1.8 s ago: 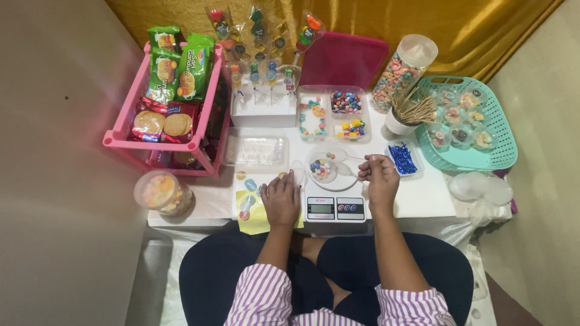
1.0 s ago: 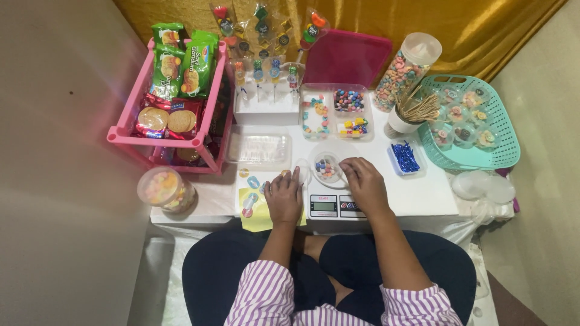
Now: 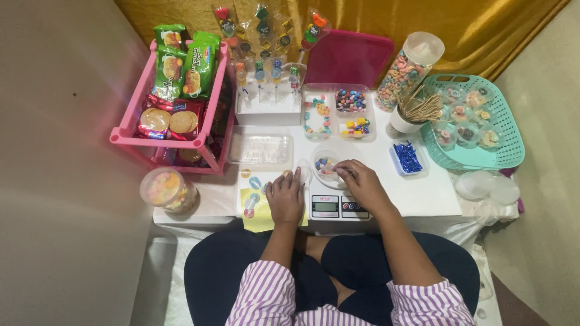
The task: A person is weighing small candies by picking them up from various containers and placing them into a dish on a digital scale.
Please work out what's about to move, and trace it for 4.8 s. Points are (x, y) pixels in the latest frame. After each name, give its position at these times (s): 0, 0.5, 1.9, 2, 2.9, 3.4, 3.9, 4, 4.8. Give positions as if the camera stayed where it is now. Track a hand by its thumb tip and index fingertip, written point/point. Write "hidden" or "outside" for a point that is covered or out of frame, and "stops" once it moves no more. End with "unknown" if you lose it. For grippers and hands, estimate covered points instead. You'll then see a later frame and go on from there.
clear plastic spoon: (335, 168) (342, 163) (354, 83) (351, 82) (363, 89) (359, 94) (362, 90) (358, 93) (364, 97)
right hand: (340, 171)/(334, 170) (348, 160)/(342, 161) (358, 82)/(356, 78) (354, 82)/(350, 80) (371, 89)/(366, 87) (362, 99)/(360, 97) (369, 92)/(365, 92) (362, 95)/(358, 97) (369, 99)/(367, 101)

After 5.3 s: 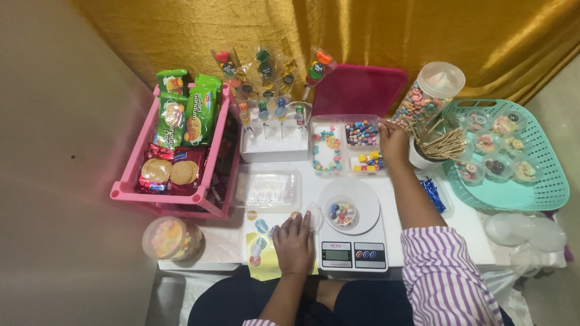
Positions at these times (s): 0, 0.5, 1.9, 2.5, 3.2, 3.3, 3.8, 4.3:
clear plastic spoon: (378, 126) (377, 125) (366, 140) (359, 138) (357, 136) (363, 136) (368, 132) (367, 138)
right hand: (382, 127)/(381, 125) (380, 129)/(377, 123) (368, 145)/(367, 143) (359, 141)/(359, 139) (363, 142)/(359, 137) (368, 142)/(366, 138) (371, 134)/(370, 132) (369, 143)/(370, 141)

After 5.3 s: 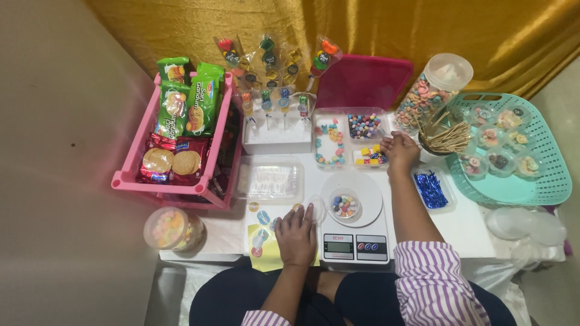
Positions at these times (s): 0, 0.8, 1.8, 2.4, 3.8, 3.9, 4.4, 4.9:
clear plastic spoon: (384, 135) (390, 146) (371, 205) (372, 173) (338, 148) (337, 147) (339, 148) (360, 160)
right hand: (397, 134)/(394, 133) (411, 146)/(404, 145) (387, 204)/(380, 204) (380, 167)/(375, 166) (344, 148)/(341, 147) (341, 149)/(338, 148) (351, 146)/(346, 145) (373, 155)/(366, 157)

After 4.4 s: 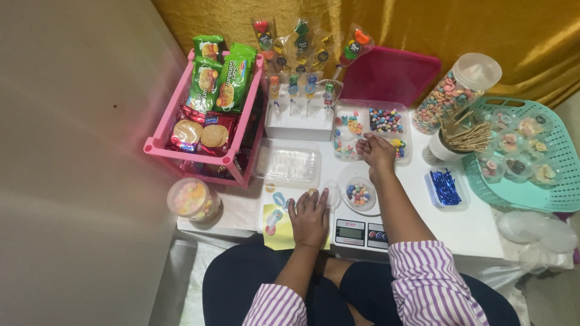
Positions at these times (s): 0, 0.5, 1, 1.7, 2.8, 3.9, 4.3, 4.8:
clear plastic spoon: (361, 137) (381, 149) (400, 189) (375, 200) (374, 198) (373, 196) (376, 195) (369, 203)
right hand: (372, 136)/(367, 135) (394, 146)/(387, 147) (410, 185)/(403, 185) (379, 204)/(377, 199) (378, 203)/(375, 200) (377, 200)/(374, 197) (380, 198)/(376, 195) (372, 206)/(369, 204)

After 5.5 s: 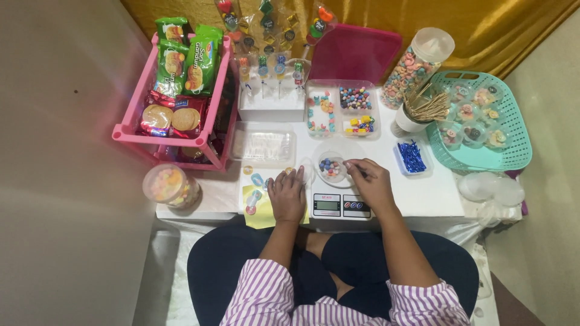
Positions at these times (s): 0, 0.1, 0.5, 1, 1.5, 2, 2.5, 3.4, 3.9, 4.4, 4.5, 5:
clear plastic spoon: (344, 163) (343, 166) (371, 144) (377, 104) (367, 98) (367, 95) (369, 95) (381, 131) (368, 160) (358, 169) (357, 169) (345, 176)
right hand: (348, 167)/(345, 165) (346, 170)/(343, 168) (390, 139)/(375, 141) (383, 105)/(380, 100) (376, 98)/(373, 97) (377, 96)/(374, 96) (381, 97)/(377, 96) (395, 133)/(390, 131) (385, 165)/(379, 162) (368, 174)/(366, 169) (364, 175)/(362, 170) (350, 183)/(348, 175)

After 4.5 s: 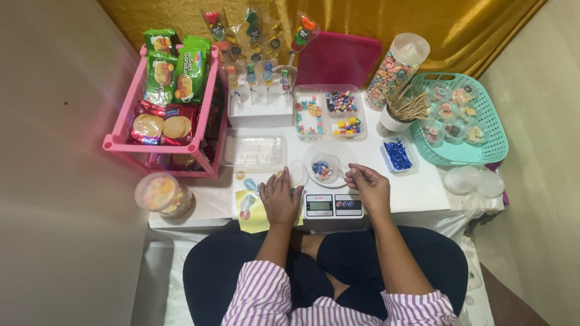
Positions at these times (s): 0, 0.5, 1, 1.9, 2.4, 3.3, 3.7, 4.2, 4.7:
clear plastic spoon: (345, 167) (335, 173) (335, 171) (338, 168) (331, 167) (335, 167) (337, 165) (350, 154) (362, 109)
right hand: (352, 172)/(351, 167) (339, 179)/(337, 173) (339, 176)/(338, 171) (342, 169)/(340, 168) (334, 170)/(333, 168) (340, 169)/(338, 168) (341, 165)/(338, 164) (365, 153)/(355, 153) (366, 109)/(366, 106)

